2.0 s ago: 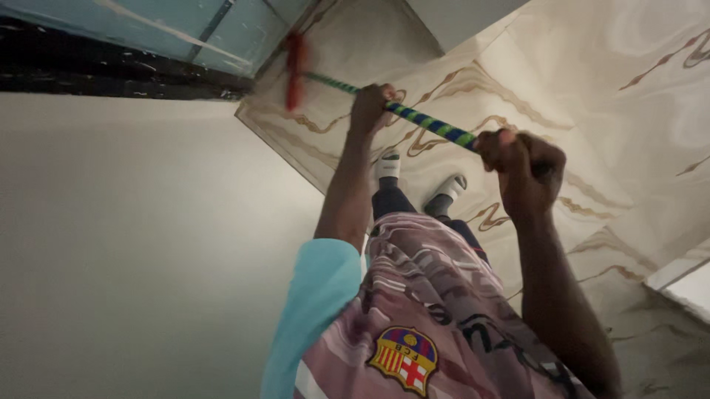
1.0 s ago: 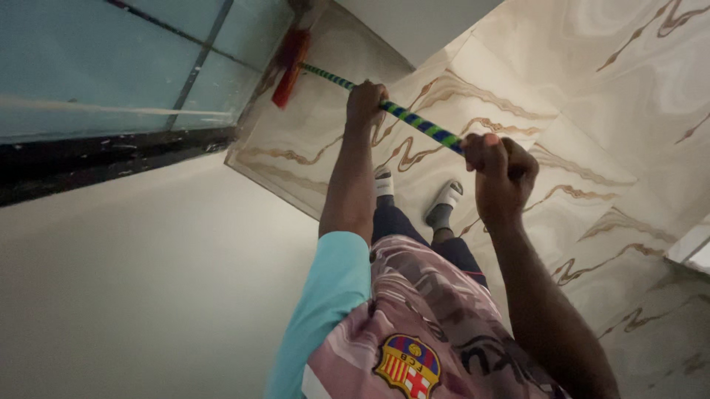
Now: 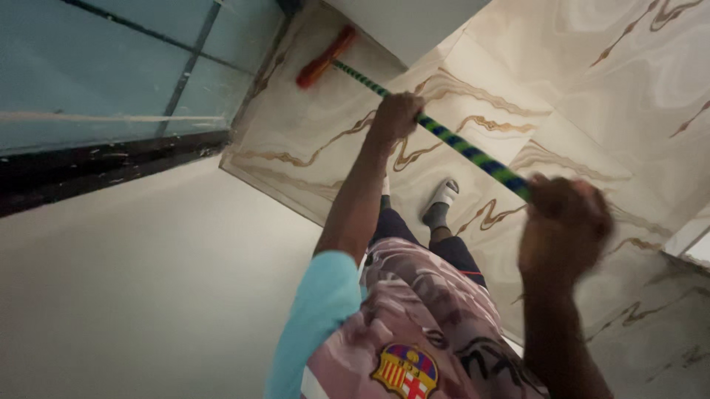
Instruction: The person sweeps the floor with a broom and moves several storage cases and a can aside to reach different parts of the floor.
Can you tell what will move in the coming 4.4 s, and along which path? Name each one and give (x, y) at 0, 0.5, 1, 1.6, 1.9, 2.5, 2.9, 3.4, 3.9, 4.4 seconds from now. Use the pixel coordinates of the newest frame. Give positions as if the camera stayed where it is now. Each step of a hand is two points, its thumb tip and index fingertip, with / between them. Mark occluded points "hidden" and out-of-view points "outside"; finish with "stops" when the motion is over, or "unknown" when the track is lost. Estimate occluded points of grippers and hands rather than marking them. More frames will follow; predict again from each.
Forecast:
red broom with green and blue striped handle: (430, 124) (416, 107) (414, 119) (406, 177) (370, 200) (355, 194) (377, 178) (308, 184) (321, 235) (326, 238)
left hand: (415, 114)/(416, 111) (402, 103)/(401, 94) (393, 104)/(392, 100) (401, 152)/(390, 158) (369, 176)/(362, 187) (354, 170)/(352, 178) (380, 150)/(375, 156) (302, 159)/(299, 157) (332, 198)/(335, 205) (346, 221)/(340, 215)
right hand: (531, 178)/(537, 201) (542, 145)/(522, 167) (538, 166)/(521, 187) (638, 258)/(631, 282) (490, 202)/(485, 216) (478, 197)/(485, 220) (440, 227)/(441, 235) (328, 212)/(345, 216) (350, 262)/(358, 253) (266, 228)/(286, 240)

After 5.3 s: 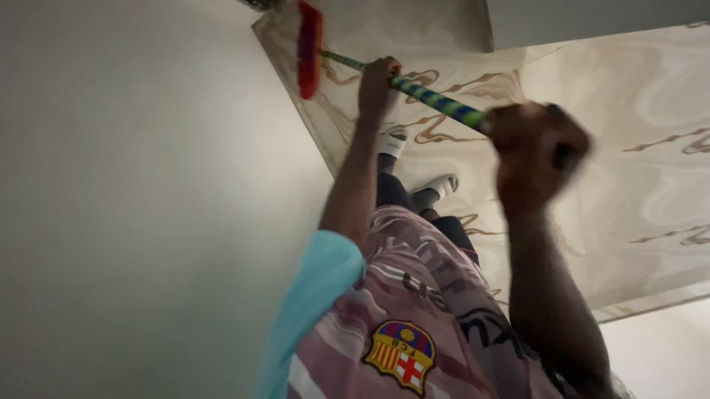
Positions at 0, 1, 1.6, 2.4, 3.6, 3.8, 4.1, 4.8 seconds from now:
red broom with green and blue striped handle: (408, 86) (467, 63) (521, 112) (522, 152) (496, 161) (452, 154) (505, 179) (515, 237)
left hand: (396, 71)/(398, 69) (444, 56)/(449, 48) (486, 98)/(493, 100) (505, 134)/(505, 134) (496, 142)/(469, 143) (438, 144)/(426, 137) (503, 165)/(483, 159) (492, 204)/(489, 189)
right hand: (542, 116)/(520, 148) (649, 102)/(629, 149) (643, 212)/(611, 221) (634, 264)/(607, 259) (698, 309)/(658, 316) (591, 222)/(571, 237) (607, 277)/(589, 275) (606, 328)/(589, 333)

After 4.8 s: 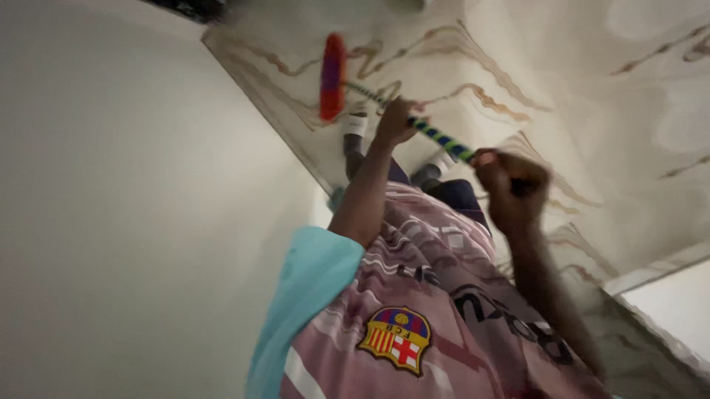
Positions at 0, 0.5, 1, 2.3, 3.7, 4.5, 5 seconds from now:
red broom with green and blue striped handle: (425, 127) (454, 155) (469, 153) (435, 133) (460, 159) (408, 145) (452, 44)
left hand: (425, 123)/(419, 109) (461, 143)/(441, 150) (486, 141)/(466, 144) (450, 113)/(436, 119) (472, 143)/(465, 144) (396, 121)/(398, 114) (450, 65)/(456, 62)
right hand: (490, 158)/(481, 175) (658, 169)/(625, 196) (631, 202)/(626, 233) (590, 161)/(595, 201) (510, 213)/(524, 238) (497, 210)/(478, 194) (540, 7)/(529, 20)

